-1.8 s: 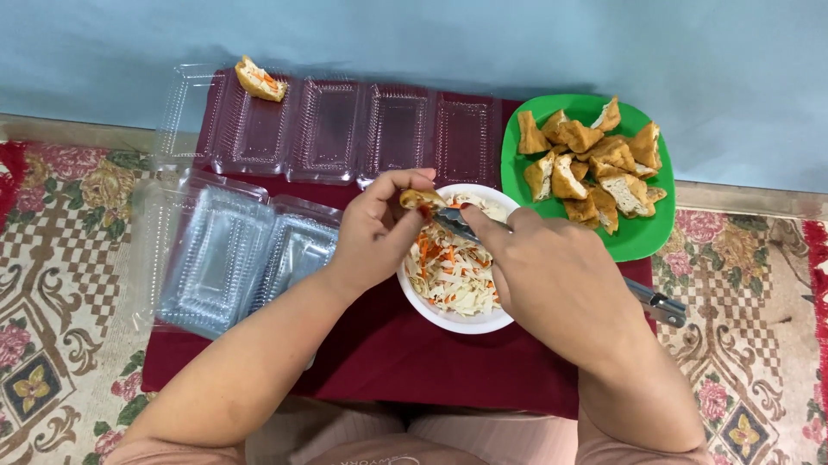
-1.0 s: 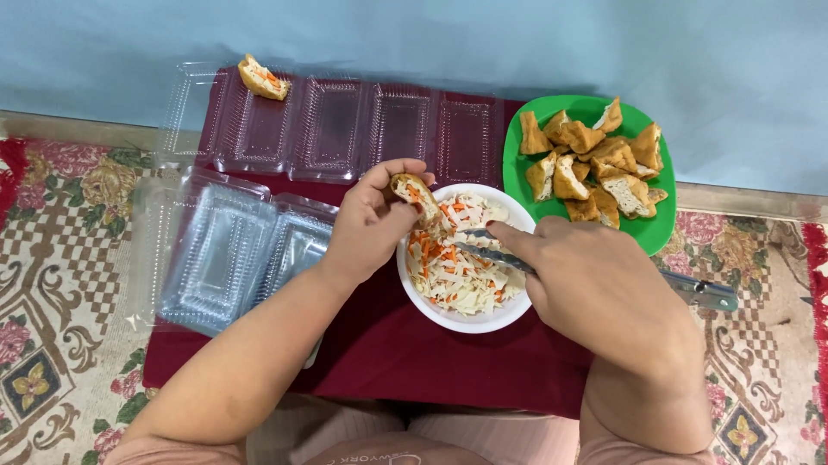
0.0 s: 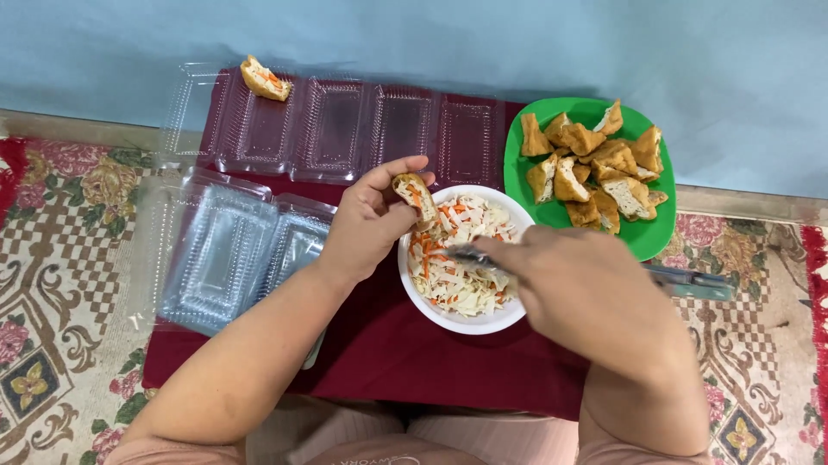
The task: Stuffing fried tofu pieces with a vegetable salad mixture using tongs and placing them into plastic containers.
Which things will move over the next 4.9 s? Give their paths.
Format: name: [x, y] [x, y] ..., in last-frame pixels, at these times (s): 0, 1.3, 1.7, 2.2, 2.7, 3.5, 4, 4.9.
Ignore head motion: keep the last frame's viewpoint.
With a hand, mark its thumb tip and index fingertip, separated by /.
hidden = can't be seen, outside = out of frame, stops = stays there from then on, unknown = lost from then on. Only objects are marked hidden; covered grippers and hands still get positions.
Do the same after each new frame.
metal tongs: [569, 269] [518, 231] [534, 228] [541, 240] [556, 262] [556, 273] [561, 269] [569, 253]
left hand: [409, 218]/[422, 161] [403, 200]/[416, 153] [408, 193]/[416, 155] [409, 193]/[418, 160] [409, 197]/[421, 164] [409, 205]/[425, 177] [409, 197]/[420, 157] [409, 200]/[424, 162]
right hand: [520, 266]/[482, 238] [495, 236]/[471, 177] [517, 233]/[496, 170] [528, 242]/[500, 177] [524, 266]/[489, 212] [520, 281]/[476, 243] [525, 278]/[481, 237] [524, 256]/[500, 216]

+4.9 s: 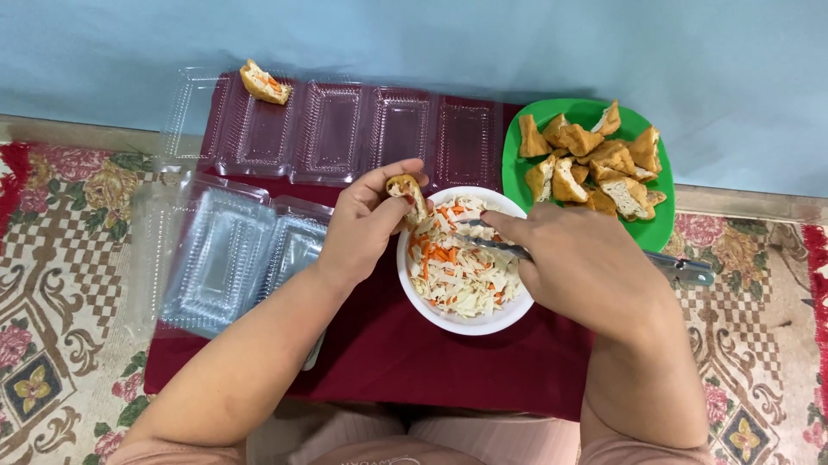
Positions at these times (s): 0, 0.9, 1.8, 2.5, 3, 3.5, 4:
metal tongs: [563, 253] [545, 250] [552, 257] [548, 287] [526, 292] [532, 282] [529, 283]
right hand: [518, 257]/[494, 218] [506, 261]/[460, 241] [519, 267]/[477, 222] [515, 290]/[487, 249] [491, 290]/[466, 250] [503, 283]/[468, 252] [507, 285]/[469, 245]

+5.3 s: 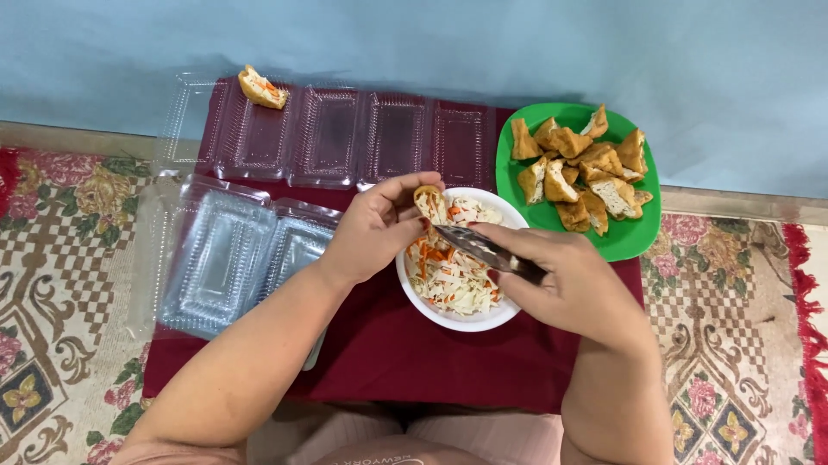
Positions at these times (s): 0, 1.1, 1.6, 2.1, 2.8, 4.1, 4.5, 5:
fried tofu piece: [431, 205] [422, 206] [418, 198] [416, 197] [414, 200] [415, 198] [423, 210] [421, 202]
metal tongs: [524, 267] [542, 262] [565, 282] [581, 279] [543, 260] [557, 248] [565, 254] [565, 246]
left hand: [426, 227]/[435, 177] [412, 226]/[433, 190] [407, 214]/[426, 176] [411, 217]/[425, 174] [418, 219]/[430, 184] [421, 217]/[429, 174] [412, 224]/[438, 200] [426, 231]/[442, 213]
right hand: [514, 280]/[476, 231] [519, 272]/[504, 212] [543, 289]/[513, 235] [540, 274]/[505, 242] [527, 269]/[498, 217] [527, 251]/[490, 226] [529, 256]/[502, 212] [537, 249]/[499, 214]

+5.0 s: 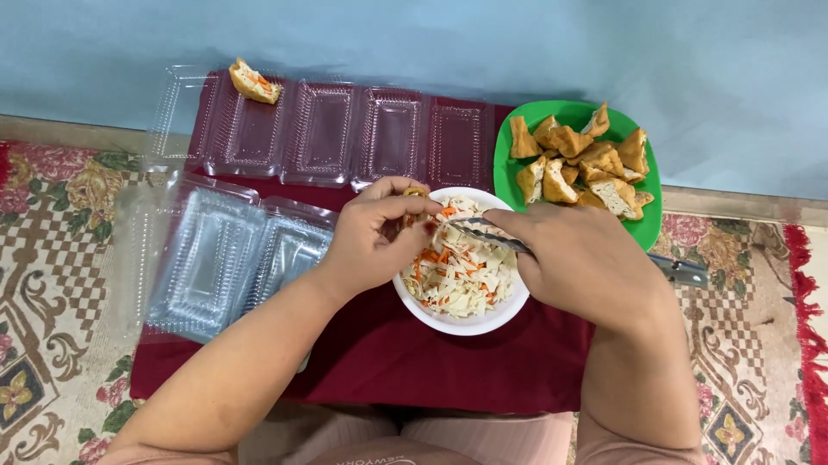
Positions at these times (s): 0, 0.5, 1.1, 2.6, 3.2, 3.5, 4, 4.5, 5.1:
fried tofu piece: [417, 203] [417, 207] [403, 191] [410, 197] [411, 193] [409, 204] stops
metal tongs: [563, 248] [556, 251] [552, 255] [557, 246] [540, 265] [540, 272] [564, 283] [542, 272] [561, 295]
left hand: [421, 232]/[438, 213] [428, 234]/[439, 221] [416, 211]/[432, 195] [424, 229]/[415, 162] [414, 212]/[411, 162] [414, 218]/[414, 190] [408, 217]/[414, 194] [402, 218]/[422, 184] [399, 206]/[417, 192]
right hand: [534, 251]/[496, 214] [533, 255]/[488, 216] [539, 263]/[489, 208] [516, 235]/[507, 182] [496, 251]/[481, 197] [493, 259]/[480, 207] [519, 276]/[509, 216] [496, 261]/[481, 210] [514, 295]/[489, 255]

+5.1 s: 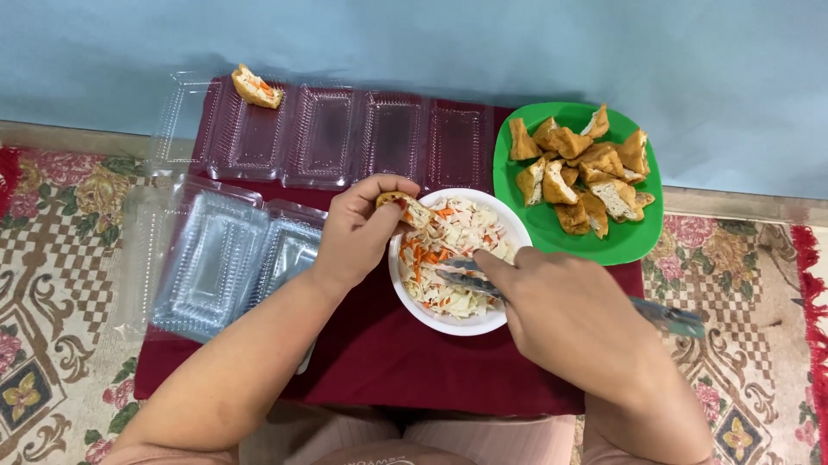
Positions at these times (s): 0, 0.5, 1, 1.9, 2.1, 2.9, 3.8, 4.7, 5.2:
metal tongs: [559, 294] [550, 279] [554, 268] [534, 253] [527, 254] [524, 259] [545, 272] stops
left hand: [398, 206]/[415, 192] [401, 209]/[410, 192] [400, 209]/[410, 162] [404, 228]/[418, 162] [405, 231]/[421, 164] [404, 222]/[420, 165] [405, 226]/[419, 167] stops
right hand: [511, 295]/[487, 255] [503, 271]/[483, 228] [512, 264]/[485, 221] [513, 259]/[480, 220] [503, 260]/[476, 218] [481, 255]/[464, 199] [500, 267]/[483, 215] stops

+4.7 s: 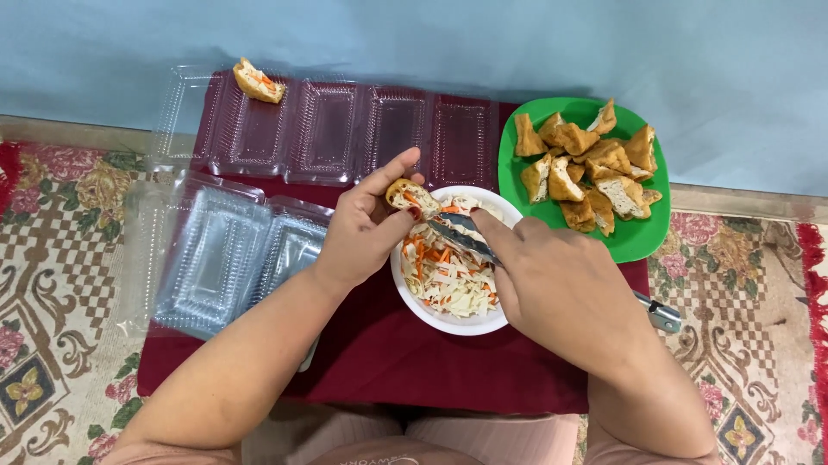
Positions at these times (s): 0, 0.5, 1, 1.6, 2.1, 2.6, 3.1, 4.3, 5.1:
metal tongs: [546, 267] [547, 267] [549, 270] [556, 275] [563, 273] [564, 269] [571, 266] [559, 272] [546, 250]
left hand: [409, 222]/[417, 157] [411, 224]/[421, 158] [413, 229]/[423, 162] [417, 234]/[430, 174] [423, 227]/[425, 185] [418, 227]/[424, 198] [426, 228]/[427, 183] [414, 226]/[423, 163] [423, 237]/[423, 161]
right hand: [501, 264]/[487, 208] [502, 260]/[489, 203] [498, 260]/[482, 210] [508, 265]/[486, 216] [520, 268]/[506, 217] [523, 262]/[509, 215] [515, 262]/[512, 213] [502, 270]/[486, 242] [520, 254]/[493, 199]

